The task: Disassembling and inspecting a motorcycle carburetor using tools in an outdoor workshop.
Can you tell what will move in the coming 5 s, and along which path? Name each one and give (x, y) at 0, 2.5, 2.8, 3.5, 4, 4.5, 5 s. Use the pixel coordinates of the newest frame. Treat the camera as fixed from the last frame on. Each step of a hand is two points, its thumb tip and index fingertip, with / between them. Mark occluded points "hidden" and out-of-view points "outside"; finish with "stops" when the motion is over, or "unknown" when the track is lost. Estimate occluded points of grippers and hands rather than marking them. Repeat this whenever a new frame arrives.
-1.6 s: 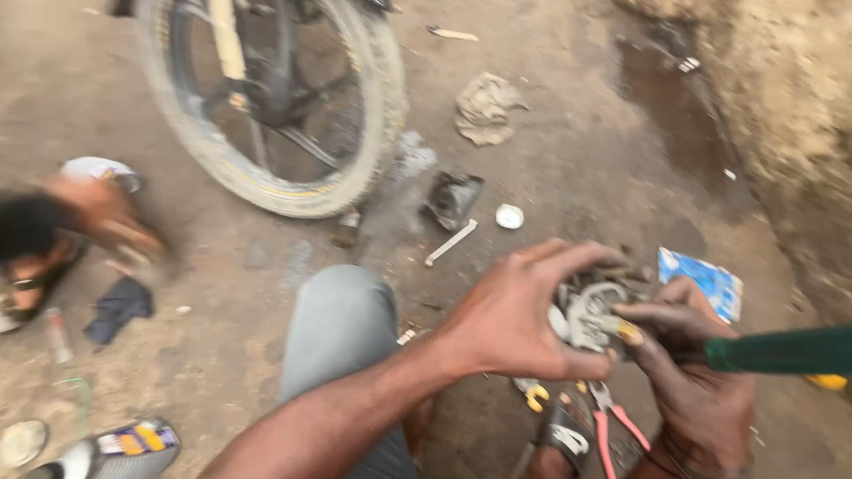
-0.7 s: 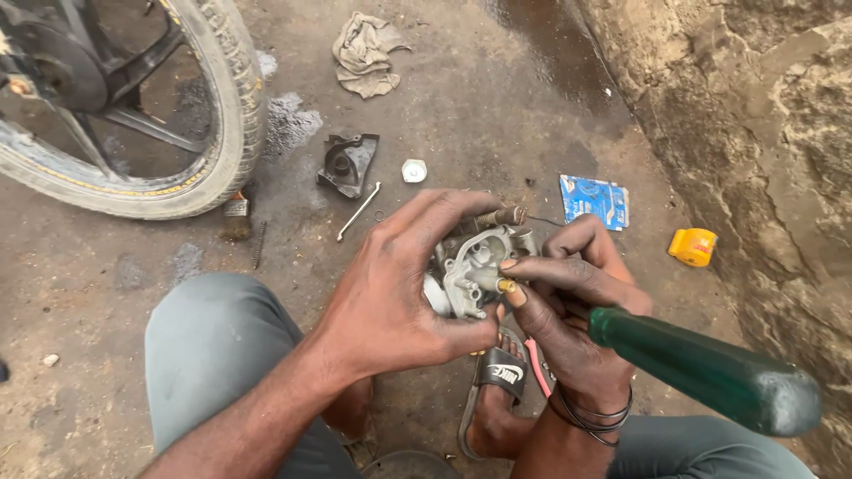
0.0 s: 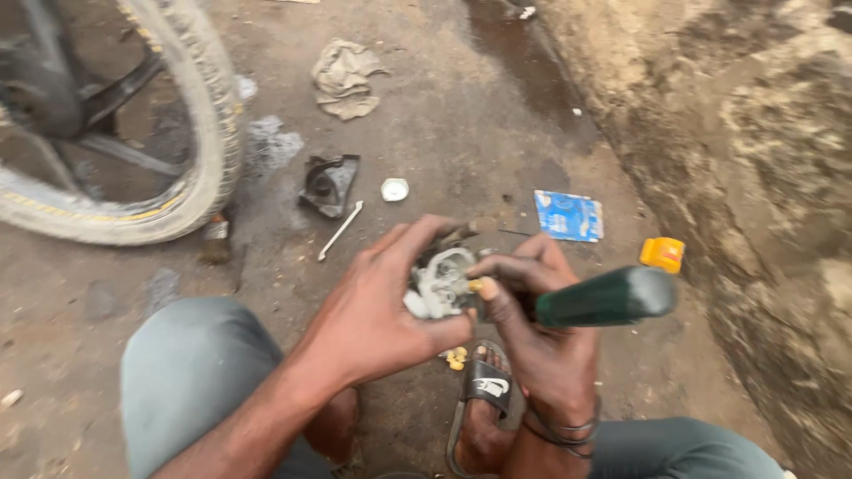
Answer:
grey metal carburetor body: (447, 277) (473, 269) (471, 272) (483, 288) (484, 294) (489, 306) (506, 319)
long green-handled screwdriver: (566, 305) hidden (717, 390) (730, 389) (718, 387) (698, 377) (682, 363)
left hand: (463, 324)/(463, 230) (488, 332)/(484, 235) (488, 330)/(481, 236) (503, 352)/(496, 254) (497, 358)/(496, 261) (505, 361)/(495, 267) (505, 377)/(503, 279)

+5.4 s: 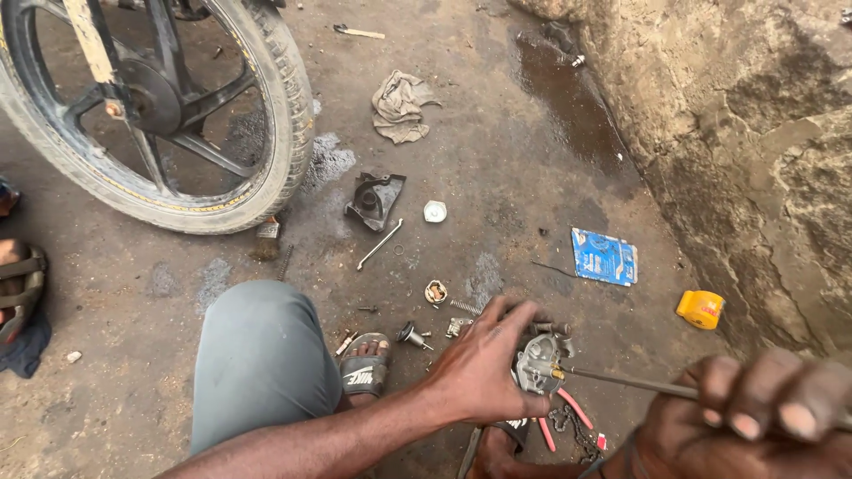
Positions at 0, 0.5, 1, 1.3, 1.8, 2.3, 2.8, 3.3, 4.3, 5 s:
grey metal carburetor body: (539, 358) (526, 341) (529, 338) (532, 336) (531, 335) (531, 330) (509, 294) (490, 249) (503, 259) (566, 308)
long green-handled screwdriver: (712, 397) (802, 319) (806, 344) (810, 374) (801, 372) (837, 381) (780, 341) (596, 225) (637, 227) (538, 331)
left hand: (537, 413)/(537, 316) (539, 394)/(522, 302) (539, 382)/(529, 295) (542, 384)/(532, 292) (540, 386)/(533, 292) (541, 382)/(528, 293) (520, 351)/(513, 262) (526, 293)/(505, 228) (522, 300)/(485, 219) (593, 376)/(573, 270)
right hand: (850, 450)/(810, 427) (705, 352)/(738, 314) (765, 370)/(786, 326) (805, 392)/(785, 352) (834, 413)/(794, 351) (815, 409)/(772, 348) (749, 352)/(743, 313) (516, 277)/(526, 274) (585, 251)/(581, 255) (538, 256)/(512, 246)

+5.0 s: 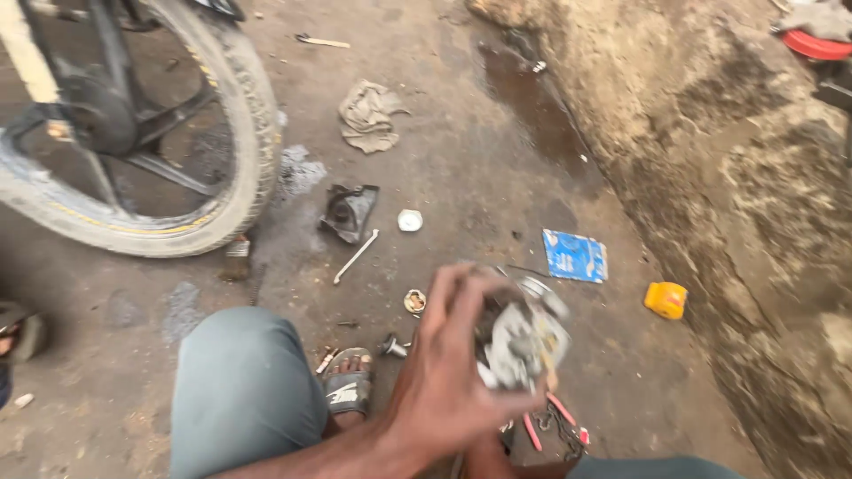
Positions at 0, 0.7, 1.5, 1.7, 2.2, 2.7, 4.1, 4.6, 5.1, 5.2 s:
grey metal carburetor body: (519, 338) (486, 301) (500, 272) (472, 277) (472, 255) (453, 242) (423, 201) (427, 215) (421, 209) (420, 216)
long green-handled screwdriver: (508, 338) (428, 438) (451, 424) (438, 425) (431, 399) (422, 367) stops
left hand: (547, 401)/(524, 302) (512, 342)/(469, 264) (529, 313)/(475, 234) (504, 310)/(444, 228) (500, 286)/(444, 223) (475, 271)/(424, 202) (455, 232)/(391, 167) (456, 244)/(398, 173) (450, 242)/(408, 173) (449, 243)/(408, 175)
right hand: (502, 276)/(477, 266) (464, 332)/(453, 310) (443, 349)/(448, 346) (446, 352)/(455, 356) (420, 360)/(423, 349) (411, 385)/(414, 367) (467, 210)/(461, 200) (524, 273)/(485, 245) (518, 278)/(470, 257) (520, 275)/(470, 252)

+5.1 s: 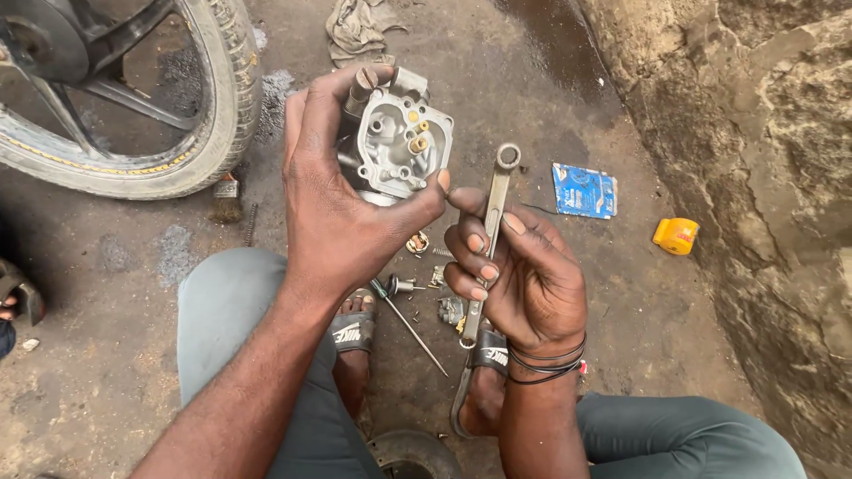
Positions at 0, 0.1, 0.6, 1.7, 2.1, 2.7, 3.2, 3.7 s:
grey metal carburetor body: (399, 137) (399, 146) (408, 156) (450, 183) (449, 189) (449, 189) (435, 187) (427, 198)
long steel ring spanner: (489, 245) (489, 244) (522, 182) (549, 242) (552, 244) (706, 164) (620, 237) (613, 206)
left hand: (436, 178)/(380, 88) (435, 179)/(381, 91) (440, 194)/(386, 95) (490, 231)/(437, 126) (492, 226)/(440, 131) (475, 230)/(430, 135) (469, 222)/(431, 148) (458, 228)/(427, 156)
right hand: (517, 222)/(461, 196) (520, 218)/(461, 191) (531, 188)/(490, 163) (528, 250)/(520, 219) (527, 250)/(518, 216) (784, 170)/(745, 164) (691, 290)/(673, 247) (708, 259)/(668, 219)

